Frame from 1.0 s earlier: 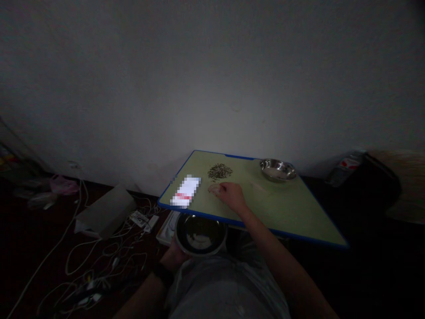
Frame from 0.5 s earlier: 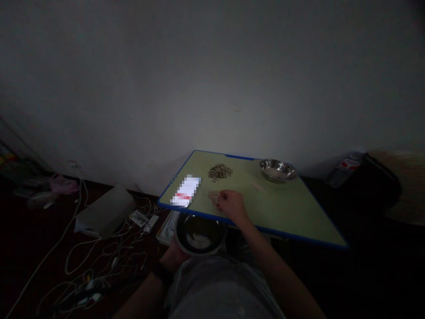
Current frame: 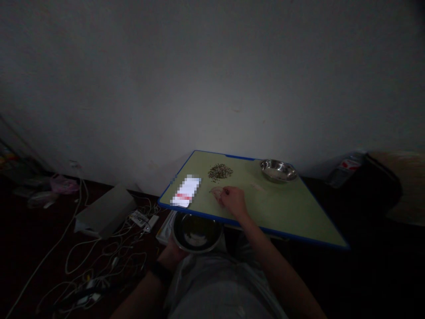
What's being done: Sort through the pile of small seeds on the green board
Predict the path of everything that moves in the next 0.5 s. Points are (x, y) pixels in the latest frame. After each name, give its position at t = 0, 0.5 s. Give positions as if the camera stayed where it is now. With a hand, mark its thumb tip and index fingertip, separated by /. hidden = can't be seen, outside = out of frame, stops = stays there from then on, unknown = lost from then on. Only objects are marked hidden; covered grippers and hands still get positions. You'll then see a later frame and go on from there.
small clear plastic scraper: (217, 194) (207, 192)
right hand: (224, 192)/(220, 195) (214, 189)/(211, 192)

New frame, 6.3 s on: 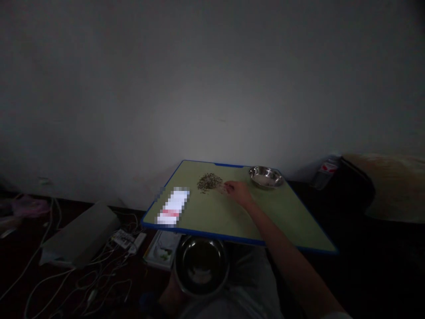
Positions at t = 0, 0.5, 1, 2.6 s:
small clear plastic scraper: (222, 188) (209, 185) (207, 187) (202, 192)
left hand: (192, 268)/(189, 253) (186, 249)/(188, 243) (185, 255)/(187, 249) (185, 255)/(188, 250)
right hand: (226, 187)/(222, 185) (210, 182)/(206, 182) (211, 184)/(206, 184) (206, 187)/(202, 187)

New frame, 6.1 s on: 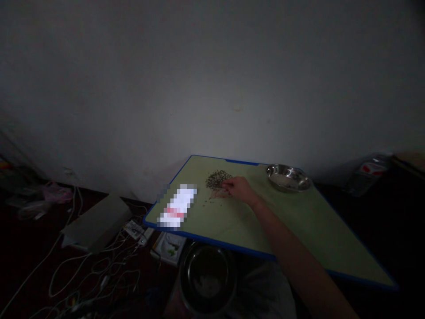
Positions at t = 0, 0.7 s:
left hand: (190, 258)/(194, 251) (190, 263)/(197, 266)

